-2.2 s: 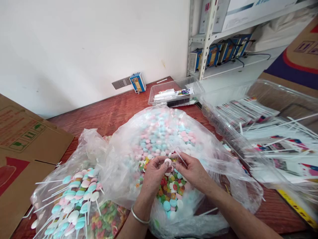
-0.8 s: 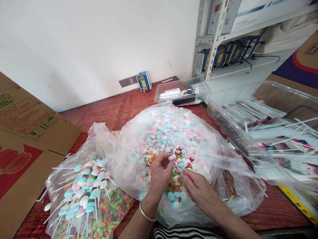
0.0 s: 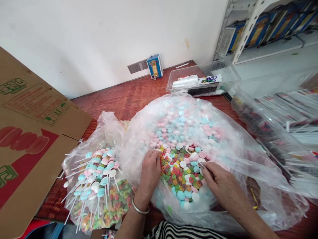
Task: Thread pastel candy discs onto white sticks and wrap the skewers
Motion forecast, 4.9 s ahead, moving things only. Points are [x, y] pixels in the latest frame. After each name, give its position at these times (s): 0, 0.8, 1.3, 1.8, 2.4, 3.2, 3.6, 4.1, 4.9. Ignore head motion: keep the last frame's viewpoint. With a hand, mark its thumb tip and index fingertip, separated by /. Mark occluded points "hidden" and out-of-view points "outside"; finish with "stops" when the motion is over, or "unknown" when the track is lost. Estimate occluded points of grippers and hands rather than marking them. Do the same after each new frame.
white stick (candy skewer): [195, 159] [180, 167] [182, 172] [190, 167] [187, 171] [184, 169] [184, 170] [184, 170] [216, 159]
pink candy disc: [194, 157] [177, 164] [177, 169] [186, 162] [181, 165] [179, 164] [179, 165] [178, 164] [214, 156]
red gummy ring: hidden hidden hidden hidden hidden [166, 158] [173, 159] [175, 160] [210, 152]
left hand: [157, 157]/[163, 154] [165, 157]/[165, 157] [173, 167]/[169, 165] [164, 162]/[171, 160] [162, 156]/[165, 156] [166, 155]/[164, 157] [172, 158]/[170, 159] [175, 161]/[172, 156] [184, 158]/[187, 159]
right hand: [202, 166]/[203, 176] [191, 176]/[181, 170] [190, 180]/[185, 184] [195, 174]/[196, 183] [192, 176]/[195, 185] [190, 176]/[192, 183] [191, 176]/[192, 185] [191, 179]/[188, 184] [219, 165]/[218, 173]

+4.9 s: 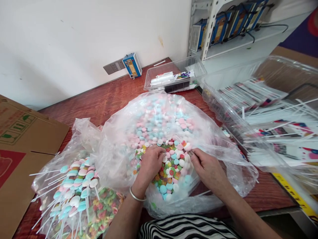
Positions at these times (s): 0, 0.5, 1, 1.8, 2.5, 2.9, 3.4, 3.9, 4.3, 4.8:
white stick (candy skewer): [189, 149] [186, 152] [185, 151] [184, 152] [183, 152] [181, 152] [180, 158] [173, 164] stops
pink candy disc: [187, 147] [183, 149] [183, 149] [183, 150] [182, 150] [178, 149] [179, 156] [174, 165] stops
red gummy ring: [184, 143] [179, 146] [179, 147] [179, 147] [178, 147] [175, 145] [174, 150] [170, 160] stops
white-pink candy disc: hidden hidden [162, 150] [162, 148] [162, 150] [171, 154] [163, 151] [161, 150] [163, 152] [168, 154]
left hand: [164, 153]/[167, 153] [162, 156]/[165, 155] [161, 149]/[162, 149] [160, 149]/[162, 149] [163, 152]/[164, 148] [175, 156]/[172, 151] [165, 152]/[165, 148] [163, 153]/[161, 148] [164, 155]/[164, 149] [167, 158]/[169, 152]
right hand: [192, 154]/[192, 161] [188, 156]/[190, 163] [186, 156]/[188, 163] [186, 157]/[189, 164] [185, 157]/[188, 164] [176, 161]/[174, 156] [180, 164]/[182, 174] [178, 172]/[180, 183] [176, 171]/[180, 183] [174, 170]/[176, 179]

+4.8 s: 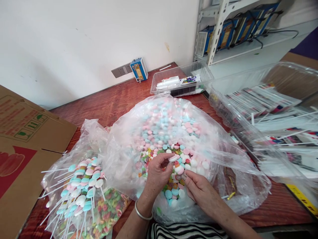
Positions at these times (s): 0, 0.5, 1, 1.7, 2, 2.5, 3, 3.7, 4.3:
white stick (candy skewer): [180, 171] [184, 160] [182, 162] [182, 165] [180, 166] [180, 165] [185, 161] [182, 166] [181, 165]
pink candy disc: [180, 170] [185, 160] [182, 162] [182, 165] [180, 166] [180, 165] [185, 161] [182, 166] [181, 165]
red gummy ring: [177, 164] [180, 157] [178, 158] [178, 162] [175, 164] [175, 161] [180, 157] [177, 163] [177, 163]
left hand: [173, 163]/[175, 156] [151, 159]/[154, 152] [160, 162]/[164, 160] [166, 161]/[169, 161] [165, 160]/[165, 158] [163, 157]/[167, 155] [165, 158]/[169, 158] [166, 157]/[167, 154] [166, 156]/[168, 154]
right hand: [181, 175]/[182, 184] [188, 166]/[191, 176] [190, 169]/[188, 172] [192, 171]/[189, 175] [190, 173]/[187, 177] [188, 173]/[188, 182] [191, 169]/[190, 177] [190, 172]/[191, 181] [189, 172]/[190, 181]

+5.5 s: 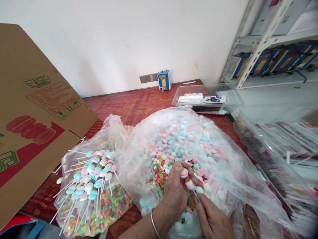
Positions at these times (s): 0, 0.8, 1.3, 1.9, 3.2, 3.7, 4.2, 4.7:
white stick (candy skewer): [189, 184] [192, 166] [210, 135] [216, 142] [209, 148] [204, 148] [198, 153] [189, 155]
pink candy disc: [190, 185] [193, 167] [211, 136] [217, 144] [210, 148] [206, 149] [200, 155] [193, 158]
red gummy ring: [187, 179] [190, 162] [209, 132] [215, 139] [206, 144] [203, 145] [196, 149] [188, 154]
white-pink candy disc: [184, 174] [187, 158] [208, 128] [212, 135] [204, 139] [199, 140] [192, 145] [184, 150]
yellow gummy ring: [182, 169] [184, 154] [206, 125] [210, 130] [201, 134] [197, 136] [188, 141] [180, 147]
blue candy disc: hidden hidden hidden hidden [196, 150] [197, 154] [180, 143] [174, 140]
left hand: [179, 162]/[189, 168] [179, 158]/[184, 161] [172, 128]/[171, 121] [179, 154]/[185, 153] [200, 153]/[194, 144] [198, 151]/[201, 150] [186, 145]/[183, 141] [178, 144]/[175, 139]
right hand: [195, 201]/[191, 203] [194, 172]/[190, 178] [211, 140]/[203, 141] [219, 149]/[210, 152] [204, 156]/[200, 153] [202, 158]/[200, 157] [202, 159]/[203, 169] [196, 163]/[200, 175]

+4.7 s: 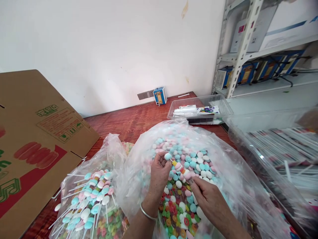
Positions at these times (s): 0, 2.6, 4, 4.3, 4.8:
white stick (candy skewer): [183, 171] [79, 176] [100, 188] stops
blue candy disc: [168, 157] [82, 170] hidden hidden hidden
white stick: hidden hidden outside [189, 227] [217, 179]
left hand: [172, 160]/[169, 155] [91, 174]/[86, 162] outside/[192, 237] [180, 224]/[185, 219] [159, 186]/[162, 177]
right hand: [190, 180]/[196, 194] [184, 191]/[186, 197] outside outside/[199, 232] [214, 190]/[206, 177]

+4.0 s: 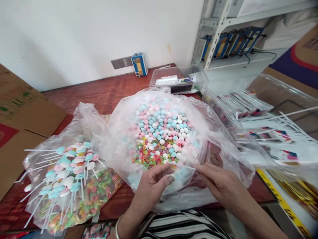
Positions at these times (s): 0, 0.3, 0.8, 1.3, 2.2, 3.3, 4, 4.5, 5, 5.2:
white stick: [185, 166] [172, 162] [195, 125] [187, 129] [182, 130] [180, 132] [179, 133] [178, 138] stops
left hand: [172, 177]/[174, 168] [166, 161]/[169, 158] [146, 143]/[148, 136] [150, 140]/[150, 140] [158, 136]/[158, 135] [157, 138]/[161, 135] [154, 138]/[155, 134] [170, 137]/[170, 132] [172, 138]/[173, 134] [175, 141]/[173, 133]
right hand: [201, 172]/[190, 167] [187, 170]/[179, 164] [192, 132]/[186, 126] [187, 131]/[183, 134] [184, 134]/[184, 140] [182, 134]/[182, 141] [181, 136]/[182, 143] [173, 139]/[172, 138] stops

